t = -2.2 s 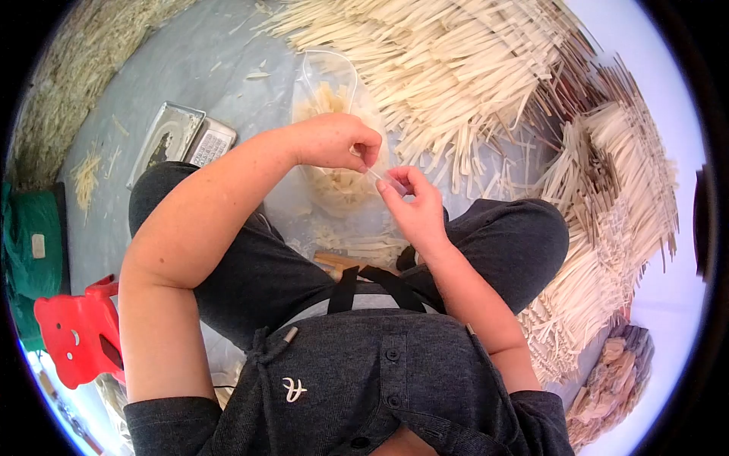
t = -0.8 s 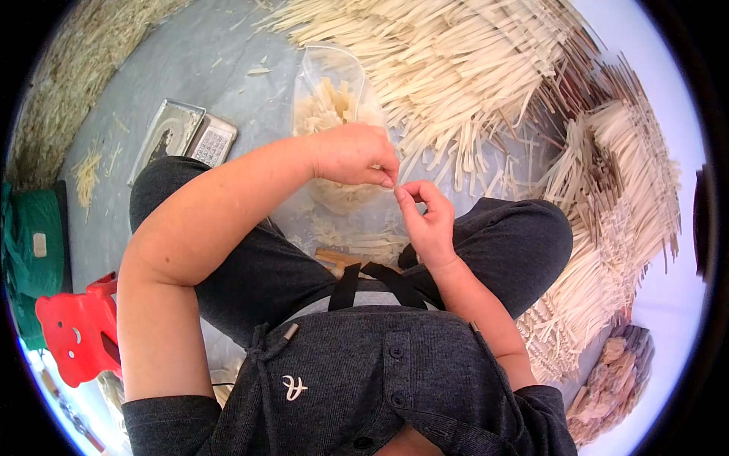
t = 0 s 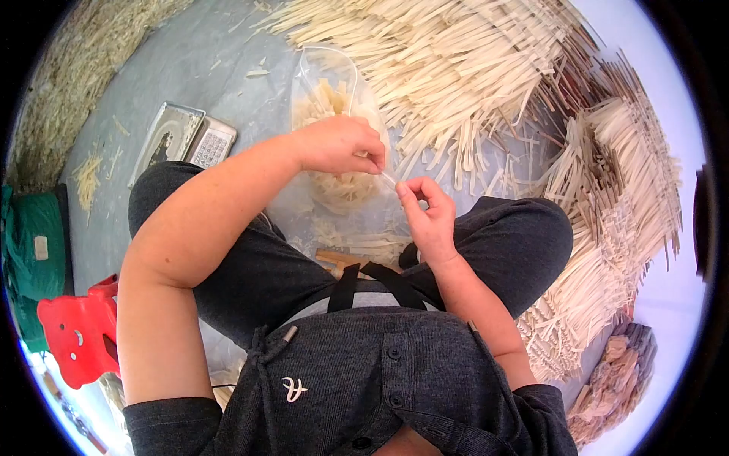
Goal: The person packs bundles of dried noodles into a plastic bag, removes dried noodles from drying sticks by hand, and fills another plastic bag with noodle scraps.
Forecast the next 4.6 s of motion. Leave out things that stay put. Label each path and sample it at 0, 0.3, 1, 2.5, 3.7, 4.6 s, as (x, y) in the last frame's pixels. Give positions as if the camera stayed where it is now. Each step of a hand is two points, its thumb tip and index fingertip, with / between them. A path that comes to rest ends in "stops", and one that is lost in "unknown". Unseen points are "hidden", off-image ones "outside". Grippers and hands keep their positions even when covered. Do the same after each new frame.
left hand: (373, 174)/(375, 170) (363, 157)/(364, 155) (360, 160)/(361, 158) (382, 185)/(381, 180) (371, 176)/(370, 174) (348, 141)/(353, 139)
right hand: (401, 187)/(403, 191) (402, 189)/(403, 192) (388, 182)/(392, 183) (397, 195)/(400, 192) (397, 200)/(402, 200) (398, 203)/(402, 203)

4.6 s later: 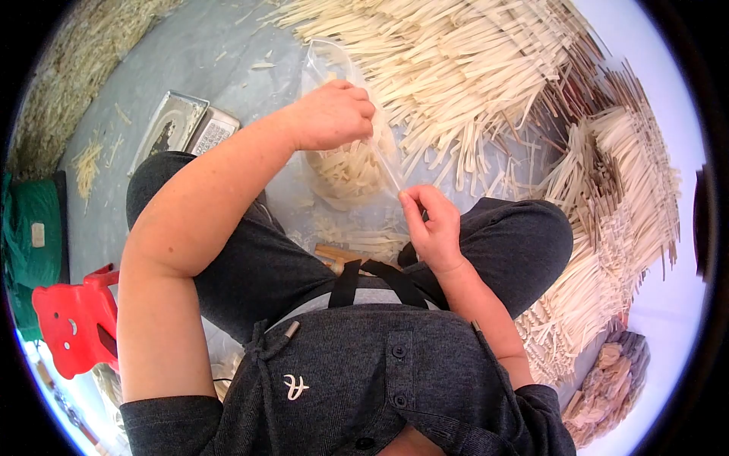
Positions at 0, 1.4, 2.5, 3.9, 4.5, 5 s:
clear zip bag of noodle scraps: (346, 139) (354, 143) (351, 139) (348, 139) (380, 135) (383, 136)
left hand: (356, 135)/(360, 134) (346, 114)/(350, 112) (305, 40)/(293, 49) (297, 55)/(295, 71) (286, 85)/(295, 95) (284, 94)/(286, 100)
right hand: (404, 199)/(408, 199) (416, 209)/(419, 209) (411, 223)/(415, 222) (413, 222)/(421, 224) (486, 142)/(487, 142) (485, 142)/(486, 140)

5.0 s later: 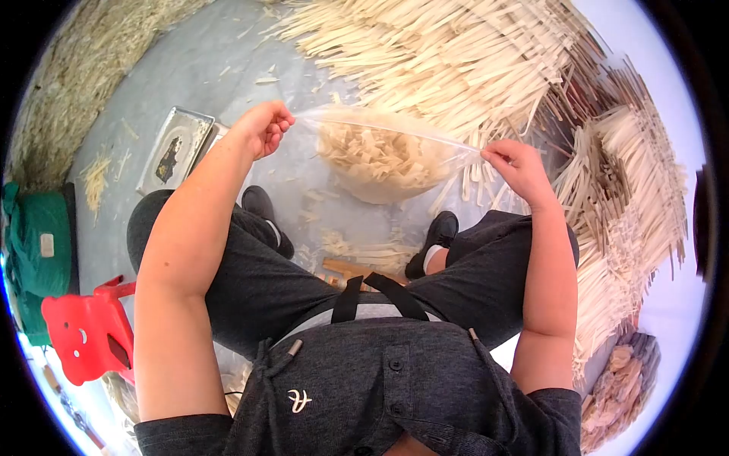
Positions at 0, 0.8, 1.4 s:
left hand: (286, 113)/(288, 120) (366, 129)/(367, 122) (384, 134)/(384, 130)
right hand: (487, 156)/(488, 154) (442, 146)/(436, 134) (405, 140)/(405, 135)

